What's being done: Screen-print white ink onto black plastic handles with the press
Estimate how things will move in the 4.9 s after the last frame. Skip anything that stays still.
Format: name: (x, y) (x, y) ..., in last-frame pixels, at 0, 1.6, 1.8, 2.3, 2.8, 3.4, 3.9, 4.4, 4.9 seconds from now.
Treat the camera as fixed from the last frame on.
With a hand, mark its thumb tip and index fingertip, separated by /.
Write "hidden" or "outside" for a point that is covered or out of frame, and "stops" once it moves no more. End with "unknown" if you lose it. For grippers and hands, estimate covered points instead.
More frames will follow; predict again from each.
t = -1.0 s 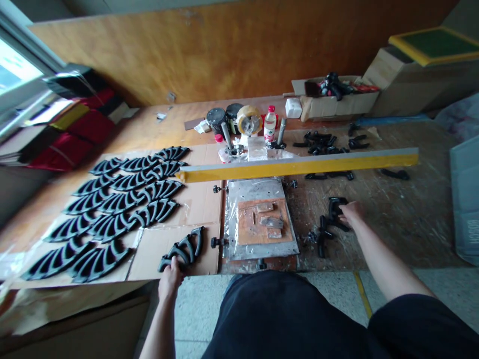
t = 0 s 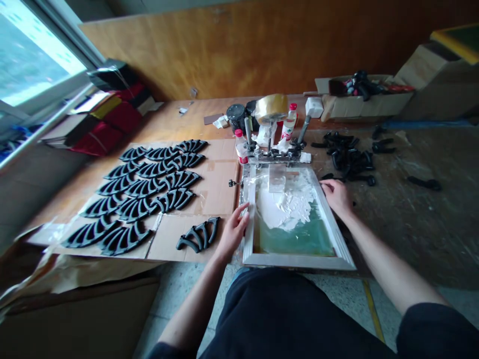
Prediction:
aluminium screen-printing frame: (290, 216) (321, 157) (270, 156) (270, 156) (270, 156) (270, 156) (270, 156) (270, 156) (310, 160)
nested bunch of black plastic handles: (204, 233) (204, 233) (204, 233) (198, 234) (196, 230) (192, 229) (172, 226) stops
black plastic handle: (186, 242) (186, 242) (186, 242) (172, 248) (175, 230) (172, 228) (153, 224) (160, 226) (160, 226)
black plastic handle: hidden (280, 212) (276, 210) (169, 254) (168, 232) (163, 230) (143, 227) (153, 228) (153, 228)
black plastic handle: hidden hidden hidden hidden hidden hidden hidden (349, 209) (282, 213)
left hand: (248, 212)/(250, 206) (228, 164)/(246, 165) (257, 196)/(265, 199) (181, 248)/(191, 251) (179, 232)/(178, 239) (202, 244)/(197, 233) (173, 239)/(166, 228) (204, 223)/(199, 218) (232, 158)/(243, 164)

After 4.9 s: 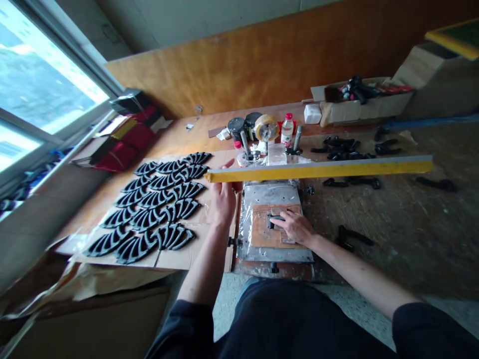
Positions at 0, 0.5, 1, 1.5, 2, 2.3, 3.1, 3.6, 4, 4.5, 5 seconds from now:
aluminium screen-printing frame: (303, 168) (289, 221) (285, 219) (285, 220) (308, 177) (299, 167) (299, 167) (301, 195) (290, 223) (287, 218) (287, 218)
small ink-covered squeegee: (277, 154) (277, 154) (271, 225) (268, 220) (267, 163) (267, 163) (267, 163) (267, 163) (267, 163) (259, 210) (260, 230)
black plastic handle: (276, 220) hidden hidden hidden (274, 220) (271, 217) (225, 226) (220, 225) (211, 224) stops
black plastic handle: hidden hidden hidden hidden hidden (351, 235) (295, 217) (271, 224) hidden hidden hidden
left hand: (226, 171)/(237, 175) (251, 225)/(247, 215) (252, 226)/(250, 219) (253, 226)/(250, 218) (226, 176)/(240, 175) (270, 219)/(279, 228) (233, 210)/(230, 212) (232, 183)/(246, 187) (243, 217)/(251, 213) (253, 227)/(250, 216) (253, 226)/(250, 216)
right hand: (283, 224)/(271, 221) (309, 187)/(309, 179) (287, 227)/(276, 229) (275, 222)/(270, 219) (310, 192)/(312, 197) (278, 222)/(280, 223) (304, 221)/(294, 217) (282, 224)/(273, 221) unknown

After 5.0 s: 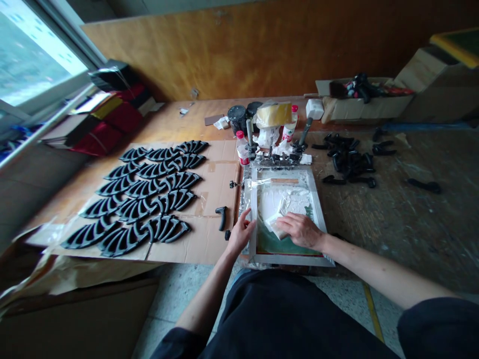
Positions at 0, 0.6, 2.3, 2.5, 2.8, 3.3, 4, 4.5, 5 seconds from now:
aluminium screen-printing frame: (288, 213) (326, 158) (315, 184) (305, 202) (321, 174) (298, 215) (288, 214) (288, 214) (323, 157)
small ink-covered squeegee: (277, 225) (285, 163) (285, 163) (285, 163) (285, 163) (285, 163) (280, 223) (277, 215) (282, 146)
left hand: (255, 221)/(250, 210) (235, 169)/(248, 170) (241, 172)/(252, 180) (240, 181)/(253, 185) (242, 169)/(250, 169) (246, 204)/(252, 204) (254, 218)/(251, 209) (254, 217)/(250, 208) (231, 162)/(249, 163)
right hand: (284, 225)/(277, 226) (306, 191)/(307, 194) (276, 212)/(278, 211) (274, 211)/(276, 208) (274, 218)/(271, 207) unknown

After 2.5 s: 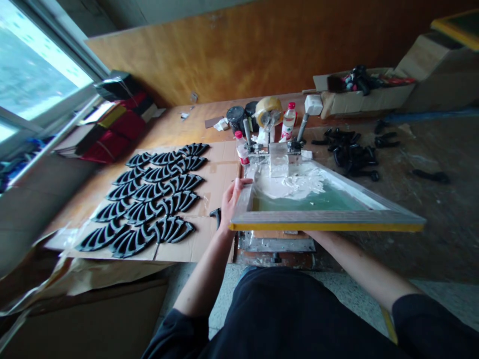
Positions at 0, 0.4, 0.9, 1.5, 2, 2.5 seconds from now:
aluminium screen-printing frame: (303, 196) (319, 168) (299, 211) (290, 210) (290, 211) (321, 152)
small ink-covered squeegee: (278, 161) (278, 161) (278, 161) (279, 218) (276, 211) (279, 143)
left hand: (238, 178)/(251, 182) (239, 167)/(247, 166) (246, 202)/(252, 202) (256, 216)/(253, 208) (256, 215)/(252, 206) (228, 160)/(246, 161)

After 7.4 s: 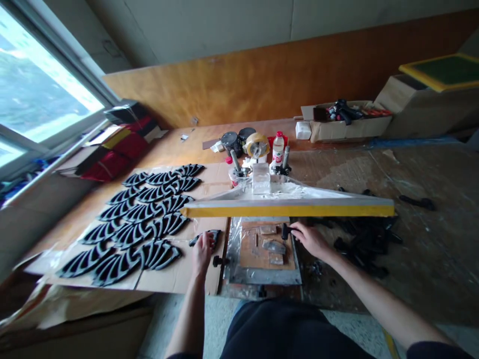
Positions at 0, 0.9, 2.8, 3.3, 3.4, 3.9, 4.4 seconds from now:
aluminium screen-printing frame: (281, 201) (275, 241) (307, 181) stops
black plastic handle: (197, 240) (186, 247) stops
black plastic handle: (290, 231) hidden (256, 238) (193, 246) (184, 247) (197, 234) (194, 240)
black plastic handle: hidden hidden (303, 229) (309, 220) (311, 221) (313, 218) (261, 241)
left hand: (206, 230)/(213, 234) (225, 228)/(235, 227) (246, 233)/(256, 237) unknown

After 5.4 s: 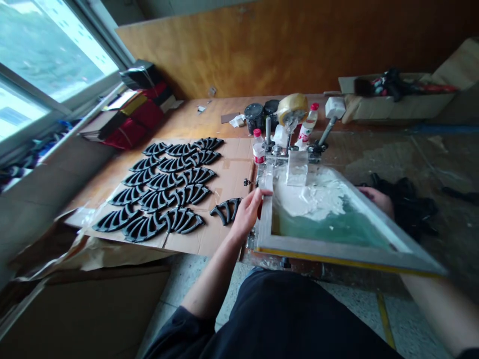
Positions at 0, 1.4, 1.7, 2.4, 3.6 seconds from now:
aluminium screen-printing frame: (326, 217) (310, 221) (349, 176) (310, 164) (310, 164)
small ink-covered squeegee: (297, 168) (293, 181) (294, 148) stops
black plastic handle: (239, 206) (239, 206) (239, 206) (234, 207) (233, 191)
black plastic handle: (233, 208) (233, 208) (233, 208) (233, 208) (226, 193)
black plastic handle: (227, 210) (227, 210) (227, 210) (227, 210) (218, 196)
black plastic handle: (219, 213) (219, 213) (219, 213) (219, 213) (216, 200)
black plastic handle: hidden hidden (297, 216) (217, 216) (213, 205)
left hand: (261, 191)/(272, 195) (266, 206)/(268, 203) (257, 165)/(270, 168) (225, 216)/(228, 221) (216, 205)/(214, 208)
right hand: (356, 186)/(351, 184) (303, 177)/(301, 161) (320, 196)/(324, 199) (241, 221)/(240, 216) (232, 205)/(235, 198)

